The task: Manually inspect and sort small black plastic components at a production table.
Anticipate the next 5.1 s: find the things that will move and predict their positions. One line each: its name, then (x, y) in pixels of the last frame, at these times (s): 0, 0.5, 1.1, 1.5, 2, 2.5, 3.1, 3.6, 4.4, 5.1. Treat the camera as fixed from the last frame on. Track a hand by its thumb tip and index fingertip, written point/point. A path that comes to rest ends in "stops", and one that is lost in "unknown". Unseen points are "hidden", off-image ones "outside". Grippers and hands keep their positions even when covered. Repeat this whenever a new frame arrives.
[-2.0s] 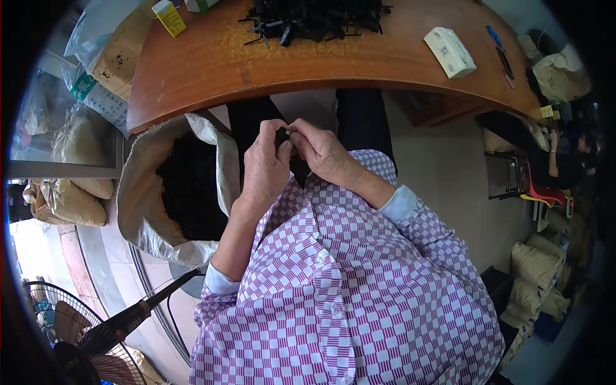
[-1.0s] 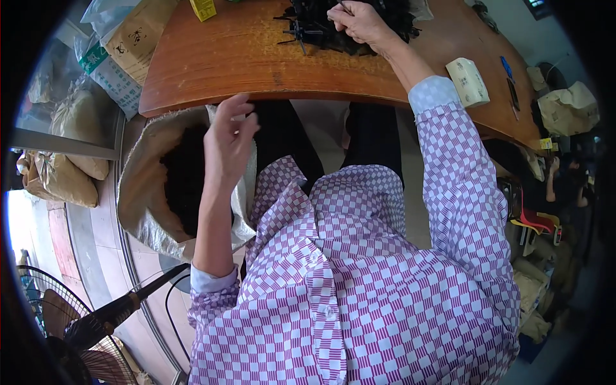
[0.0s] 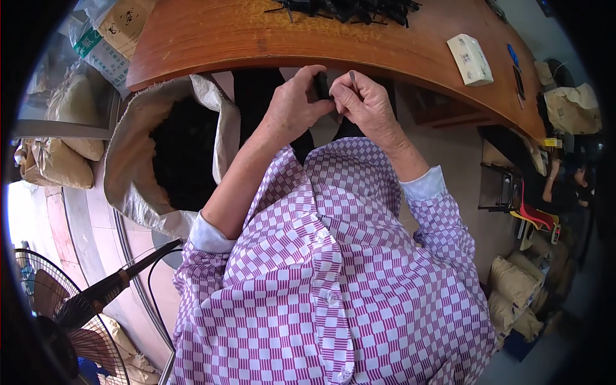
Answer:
small metal trimming blade: (353, 80) (339, 90) (323, 102) (320, 102) (352, 99) (339, 105) (316, 114) (302, 109) hidden hidden
small black plastic component: (321, 86) (321, 94) (317, 101) (316, 104) (313, 104) (316, 115) (306, 112) (292, 110) hidden hidden
left hand: (334, 105)/(321, 72) (325, 109)/(328, 84) (318, 114)/(326, 89) (315, 116)/(321, 93) (308, 104)/(314, 88) (321, 127)/(324, 105) (313, 122)/(310, 108) (295, 117)/(291, 101) (219, 118)/(224, 103) unknown
right hand: (333, 91)/(335, 95) (344, 88)/(331, 92) (325, 105)/(316, 95) (323, 106)/(313, 101) (337, 104)/(331, 102) (328, 116)/(323, 118) (320, 118)/(317, 120) (308, 109)/(303, 110) (405, 27)/(407, 20) (411, 30)/(409, 27)

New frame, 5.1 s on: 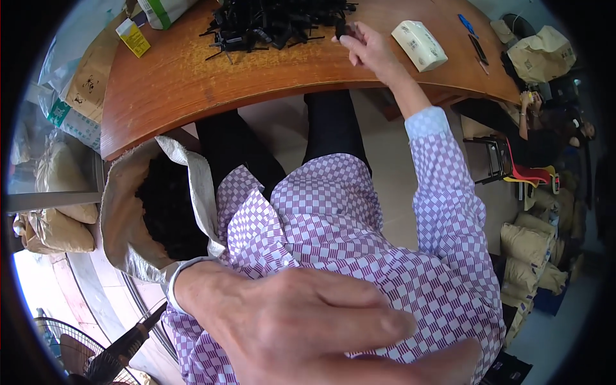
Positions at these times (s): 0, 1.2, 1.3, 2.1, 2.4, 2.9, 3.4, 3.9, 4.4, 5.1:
small metal trimming blade: hidden hidden hidden hidden (284, 138) (305, 133) (297, 133) (280, 151) (279, 144) (250, 31)
small black plastic component: (343, 31) (289, 132) (289, 132) (280, 144) (267, 134) (280, 152) (283, 151) (271, 150) (273, 150) hidden
left hand: outside (290, 146)/(288, 122) (290, 146)/(288, 122) (278, 152)/(285, 132) (266, 145)/(261, 124) (277, 150)/(280, 133) (290, 165)/(286, 139) (280, 158)/(275, 144) (274, 155)/(270, 141) (264, 150)/(266, 153)
right hand: (342, 38)/(340, 34) (308, 144)/(296, 127) (307, 141)/(294, 129) (285, 143)/(273, 135) (283, 145)/(275, 136) (291, 142)/(288, 143) (286, 150)/(289, 154) (285, 152)/(281, 155) (282, 150)/(279, 150) (244, 38)/(252, 38)

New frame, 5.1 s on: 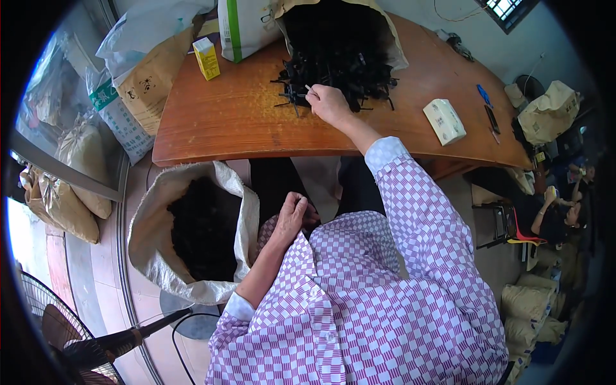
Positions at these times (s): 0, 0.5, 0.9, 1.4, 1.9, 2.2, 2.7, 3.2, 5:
small metal trimming blade: (310, 90) (337, 133) (354, 189) hidden hidden hidden hidden hidden (350, 196)
small black plastic component: hidden (304, 124) (327, 173) (339, 182) (334, 185) (330, 186) (329, 191) (324, 190) (336, 210)
left hand: (304, 197)/(304, 201) (305, 194)/(310, 195) (322, 188)/(326, 178) (333, 192)/(334, 168) (335, 195)/(332, 180) (329, 199)/(329, 178) (326, 197)/(331, 179) (327, 193)/(333, 180) (335, 209)/(338, 196)
right hand: (304, 95)/(310, 96) (324, 138)/(320, 141) (343, 189)/(339, 186) (339, 200)/(333, 187) (350, 197)/(341, 184) (346, 194)/(335, 180) (331, 195)/(327, 179) (325, 185)/(320, 173) (343, 203)/(340, 204)

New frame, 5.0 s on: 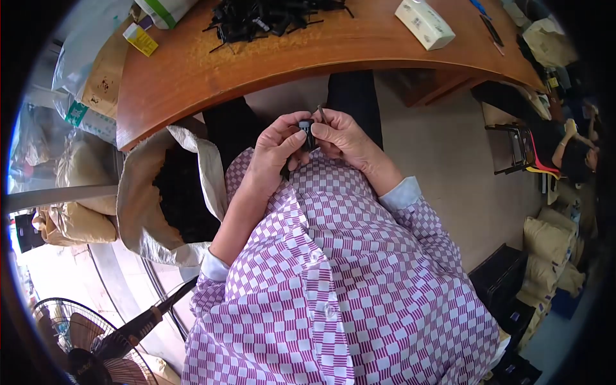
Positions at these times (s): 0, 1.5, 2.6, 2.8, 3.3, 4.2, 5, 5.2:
small metal trimming blade: (321, 115) (326, 22) (328, 81) (324, 101) (299, 120) hidden (323, 109) (317, 111)
small black plastic component: (307, 134) (167, 155) hidden hidden hidden hidden hidden hidden
small black plastic component: hidden hidden (286, 73) (285, 93) (291, 122) (276, 111) (306, 131) (299, 120)
left hand: (305, 133)/(309, 118) (175, 156)/(164, 144) (291, 75)/(288, 64) (293, 96)/(287, 83) (303, 128)/(293, 114) (282, 114)/(282, 94) (313, 138)/(317, 113) (300, 131)/(303, 107)
right hand: (313, 124)/(313, 127) (323, 31)/(326, 20) (319, 82)/(316, 81) (314, 109)/(310, 108) (304, 122)/(303, 124) (310, 114)/(305, 109) (308, 125)/(306, 120) (316, 111)/(304, 115)

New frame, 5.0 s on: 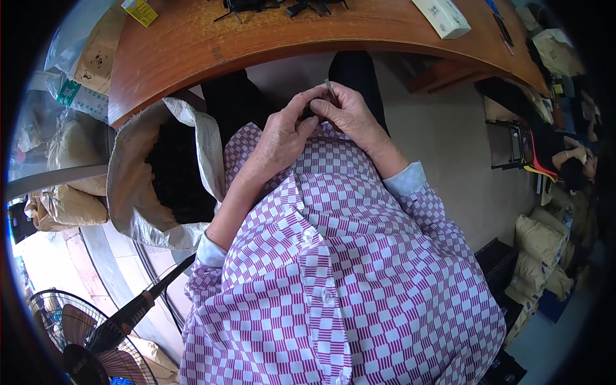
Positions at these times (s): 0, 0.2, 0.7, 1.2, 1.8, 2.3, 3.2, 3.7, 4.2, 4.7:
small metal trimming blade: (329, 88) (322, 90) (304, 95) hidden hidden hidden hidden hidden (320, 50) (313, 50)
small black plastic component: (309, 110) (302, 98) (299, 97) (181, 112) hidden hidden hidden hidden hidden hidden
left hand: (316, 118)/(322, 92) (303, 110)/(307, 84) (302, 108)/(305, 81) (184, 119)/(182, 99) (201, 97)/(188, 76) (270, 53)/(251, 18) (298, 72)/(297, 44) (301, 78)/(301, 50) (302, 69)/(290, 55) (308, 66)/(310, 50)
right hand: (313, 104)/(309, 99) (323, 89)/(308, 93) (308, 98)/(294, 88) (307, 34)/(313, 23) (308, 6)/(311, 9) (296, 12)/(298, 18) (292, 60)/(300, 54) (299, 69)/(304, 65) (305, 60)/(312, 62) (308, 53)/(312, 57)

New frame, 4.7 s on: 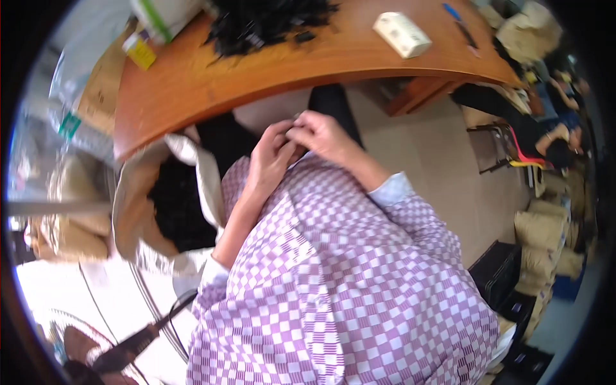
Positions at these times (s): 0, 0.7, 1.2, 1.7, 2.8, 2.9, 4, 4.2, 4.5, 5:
small metal trimming blade: (294, 124) (283, 133) (283, 136) (301, 127) (275, 141) (273, 139) hidden hidden hidden (284, 129)
small black plastic component: hidden (278, 133) (278, 141) (285, 144) (267, 144) (265, 142) hidden hidden hidden hidden
small black plastic component: hidden hidden hidden hidden hidden hidden (259, 92) (267, 109) (273, 121) (278, 129)
left hand: (292, 143)/(292, 126) (283, 142)/(282, 123) (280, 143)/(280, 127) (277, 140)/(288, 123) (277, 148)/(270, 135) (273, 149)/(266, 136) (245, 102)/(257, 91) (253, 115)/(263, 100) (271, 127)/(269, 112) (285, 140)/(278, 119)
right hand: (290, 131)/(294, 132) (287, 133)/(277, 126) (286, 138)/(274, 137) (296, 136)/(290, 140) (281, 143)/(277, 142) (277, 143)/(273, 142) (287, 104)/(284, 99) (285, 130)/(284, 123) (291, 141)/(288, 133) (288, 132)/(277, 125)

